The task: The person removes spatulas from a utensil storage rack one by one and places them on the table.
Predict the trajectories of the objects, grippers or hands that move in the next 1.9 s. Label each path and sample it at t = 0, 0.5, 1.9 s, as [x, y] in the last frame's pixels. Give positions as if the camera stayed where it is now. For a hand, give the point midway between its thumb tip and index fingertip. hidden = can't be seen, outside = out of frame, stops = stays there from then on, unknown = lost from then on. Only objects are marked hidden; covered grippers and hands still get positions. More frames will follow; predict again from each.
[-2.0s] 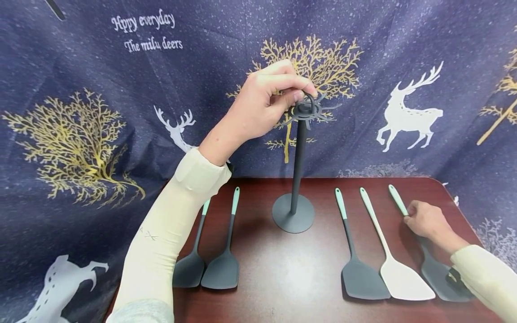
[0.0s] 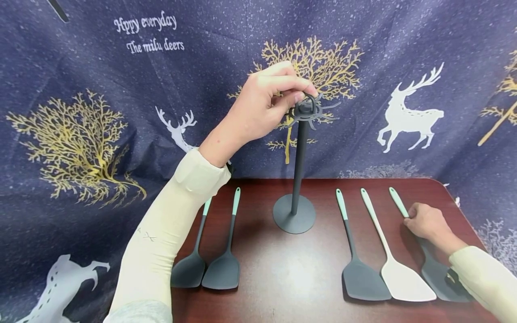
right hand: [412, 220] [412, 219] [375, 200]

